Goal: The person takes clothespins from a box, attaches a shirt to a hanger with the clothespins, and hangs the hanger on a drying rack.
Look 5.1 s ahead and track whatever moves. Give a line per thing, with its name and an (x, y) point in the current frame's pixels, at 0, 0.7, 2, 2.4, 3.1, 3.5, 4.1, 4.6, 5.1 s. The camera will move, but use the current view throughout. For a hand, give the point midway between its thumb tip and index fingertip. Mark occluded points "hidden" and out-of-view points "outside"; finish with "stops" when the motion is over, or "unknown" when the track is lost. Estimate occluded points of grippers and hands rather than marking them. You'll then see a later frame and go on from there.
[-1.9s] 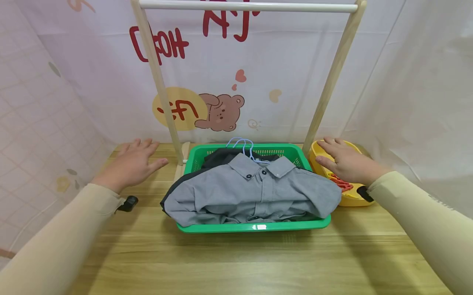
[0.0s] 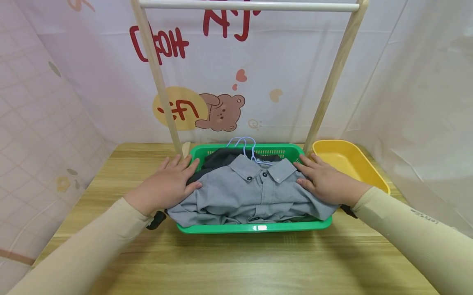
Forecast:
gray button-up shirt: (251, 193) (251, 193) (252, 194) (252, 192) (251, 186) (252, 185) (251, 183) stops
light blue hanger: (253, 156) (253, 156) (253, 152) (254, 145) (260, 134) (261, 131) (261, 127) (258, 128) (253, 128)
left hand: (200, 173) (200, 174) (200, 176) (198, 171) (197, 162) (193, 157) (193, 153) (198, 148) (193, 147)
right hand: (296, 173) (298, 173) (304, 176) (307, 170) (302, 158) (305, 151) (305, 147) stops

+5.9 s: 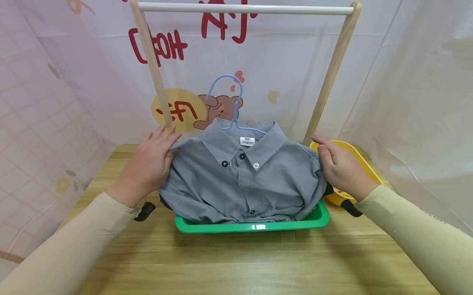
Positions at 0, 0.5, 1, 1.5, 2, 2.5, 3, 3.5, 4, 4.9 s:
gray button-up shirt: (242, 176) (239, 175) (233, 172) (225, 171) (223, 173) (220, 176) (223, 176) stops
light blue hanger: (235, 120) (224, 116) (211, 110) (191, 103) (191, 106) (191, 109) (202, 115) (205, 116) (208, 118) (209, 118)
left hand: (178, 141) (170, 138) (161, 135) (145, 132) unknown

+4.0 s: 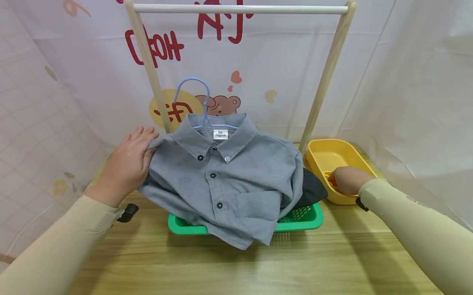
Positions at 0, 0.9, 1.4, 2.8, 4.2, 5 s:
gray button-up shirt: (222, 177) (223, 178) (223, 178) hidden (224, 187) (224, 188)
light blue hanger: (206, 119) (207, 118) (207, 119) hidden (227, 119) (226, 121)
red clothespin: hidden hidden (333, 171) (202, 141) (183, 140) (182, 142)
right hand: (337, 188) (339, 188) (332, 177) (203, 138) (180, 144) (178, 144)

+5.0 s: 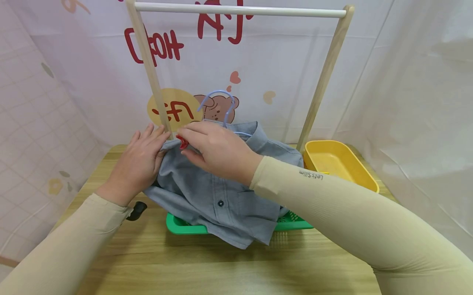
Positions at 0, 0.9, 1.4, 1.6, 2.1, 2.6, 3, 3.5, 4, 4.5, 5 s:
right hand: (179, 145) (212, 161) (246, 154) (258, 149) (293, 135) (313, 144) (321, 158) (334, 177) (341, 186) stops

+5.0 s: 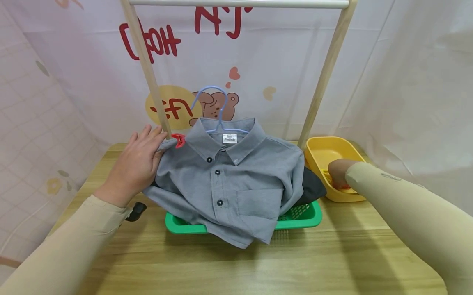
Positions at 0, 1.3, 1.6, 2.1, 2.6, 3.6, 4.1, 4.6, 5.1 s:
red clothespin: (344, 187) (295, 128) (287, 128) (284, 128) (280, 130) (273, 133) stops
right hand: (342, 184) (298, 128) (292, 128) (288, 128) (287, 130) (276, 134) (273, 136) (273, 136) (279, 136)

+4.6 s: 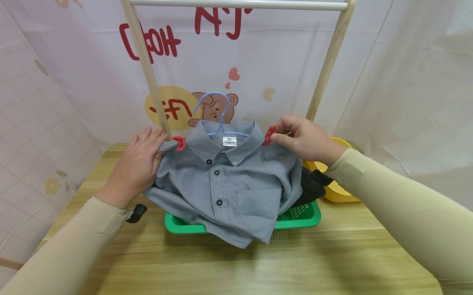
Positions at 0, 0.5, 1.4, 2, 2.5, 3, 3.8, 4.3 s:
right hand: (273, 138) (278, 138) (298, 146) (299, 148) (299, 149) (297, 147) (288, 144) (283, 152)

